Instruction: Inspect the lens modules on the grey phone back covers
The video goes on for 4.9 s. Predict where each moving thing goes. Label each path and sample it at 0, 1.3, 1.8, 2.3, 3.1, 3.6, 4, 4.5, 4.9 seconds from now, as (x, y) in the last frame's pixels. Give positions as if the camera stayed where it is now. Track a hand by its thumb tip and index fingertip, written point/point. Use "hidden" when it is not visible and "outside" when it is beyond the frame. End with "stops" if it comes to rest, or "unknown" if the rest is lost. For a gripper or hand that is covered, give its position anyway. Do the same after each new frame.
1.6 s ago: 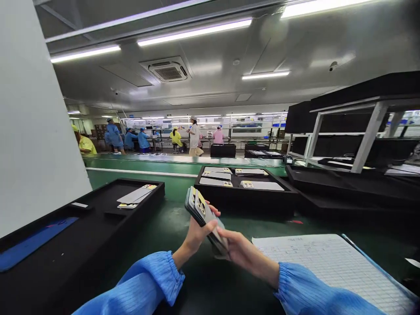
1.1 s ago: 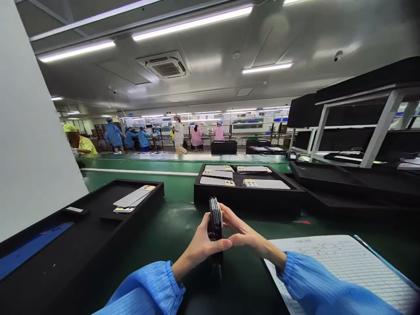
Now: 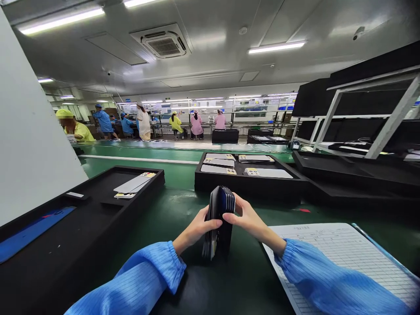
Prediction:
stack of grey phone back covers: (219, 220) (209, 254) (207, 259) (217, 220) (220, 224) (239, 250) (237, 248) (234, 246) (243, 267)
left hand: (222, 223)/(224, 212) (214, 212)/(218, 216) unknown
right hand: (222, 217)/(219, 198) (224, 270)/(188, 245) (223, 275)/(197, 232) (223, 240)/(212, 215) (213, 259)/(211, 211) (223, 260)/(217, 239) unknown

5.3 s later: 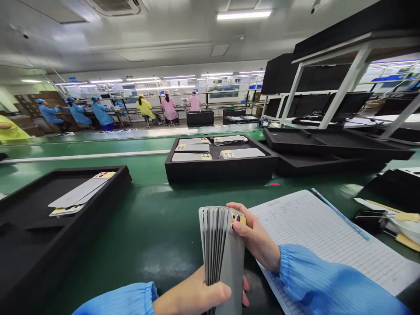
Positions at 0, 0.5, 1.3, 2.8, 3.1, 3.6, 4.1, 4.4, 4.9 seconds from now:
stack of grey phone back covers: (222, 259) (225, 261) (227, 257) (227, 257) (226, 255) (232, 251) (229, 244) (226, 236) (226, 234)
left hand: (238, 291)/(250, 287) (239, 312)/(256, 300) outside/(254, 282) (242, 301)/(250, 278) (239, 296)/(242, 259) (236, 270)/(230, 263) (234, 268)/(232, 248) (234, 275)/(231, 238) (231, 276)/(231, 237)
right hand: (234, 222)/(230, 207) (238, 240)/(225, 224) (239, 229)/(229, 212) (235, 238)/(227, 214) (229, 247)/(218, 223) (223, 267)/(221, 269) unknown

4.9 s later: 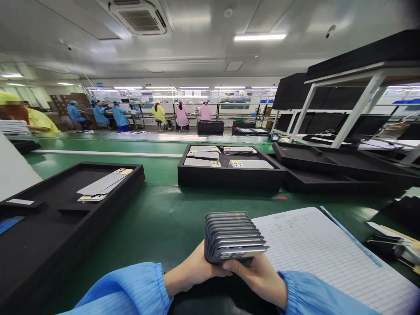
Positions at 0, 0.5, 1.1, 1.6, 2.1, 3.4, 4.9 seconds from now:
stack of grey phone back covers: (233, 236) (232, 240) (231, 243) (236, 262) (236, 263) (236, 267) (238, 238)
right hand: (224, 263)/(212, 250) (223, 271)/(211, 252) (224, 267)/(213, 252) outside/(211, 264) (249, 285)/(216, 262) (246, 278)/(233, 268) (249, 228)/(234, 228)

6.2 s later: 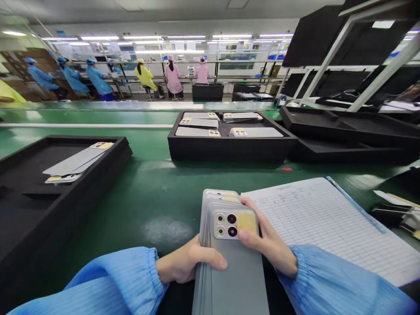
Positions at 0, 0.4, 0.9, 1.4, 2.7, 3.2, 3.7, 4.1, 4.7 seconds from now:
stack of grey phone back covers: (228, 255) (237, 276) (228, 275) (229, 265) (230, 275) (222, 261) (208, 260) (212, 253) (216, 256)
grey phone back cover: (236, 261) (240, 292) (233, 287) (233, 274) (236, 284) (229, 268) (237, 260) (246, 242) (265, 267)
left hand: (225, 268)/(244, 242) (231, 284)/(254, 264) (225, 268)/(240, 249) (227, 267)/(239, 248) (231, 282)/(247, 260) (223, 251)/(231, 229) (216, 234)/(226, 225) (210, 234)/(226, 225) (219, 240)/(231, 224)
right hand: (238, 228)/(228, 202) (247, 211)/(222, 210) (240, 211)/(221, 218) (244, 212)/(224, 217) (236, 226)/(215, 216) (223, 232)/(222, 199) (229, 221)/(223, 200) (243, 207)/(236, 196) (245, 218)/(226, 207)

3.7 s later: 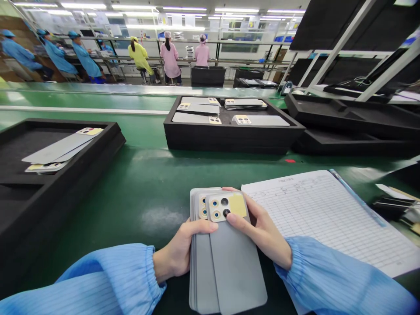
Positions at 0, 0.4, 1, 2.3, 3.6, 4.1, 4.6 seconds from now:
stack of grey phone back covers: (207, 252) (211, 246) (216, 249) (206, 250) (209, 248) (207, 239) (206, 233)
grey phone back cover: (236, 251) (247, 234) (266, 259) stops
grey phone back cover: hidden (217, 249) (219, 254) (224, 254) (236, 259) (255, 250) (251, 252)
right hand: (230, 214)/(224, 192) (246, 200)/(239, 187) (248, 212)/(228, 199) (229, 218)/(222, 208) (232, 217)/(230, 201) (229, 217)/(230, 208) (232, 214)/(227, 202)

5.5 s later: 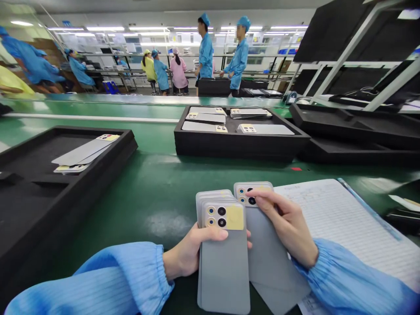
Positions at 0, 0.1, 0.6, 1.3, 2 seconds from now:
stack of grey phone back covers: (222, 254) (222, 254) (220, 251) (211, 234) (208, 232)
grey phone back cover: (225, 257) (225, 256) (223, 255) (256, 226) (251, 222)
left hand: (227, 236)/(243, 227) (226, 234)/(241, 224) (223, 232)/(243, 229) (209, 213)/(230, 212) (213, 210)/(223, 205)
right hand: (258, 198)/(246, 197) (253, 201)/(243, 201) (241, 212)/(238, 212) (250, 198)/(250, 194) (252, 196)/(260, 177)

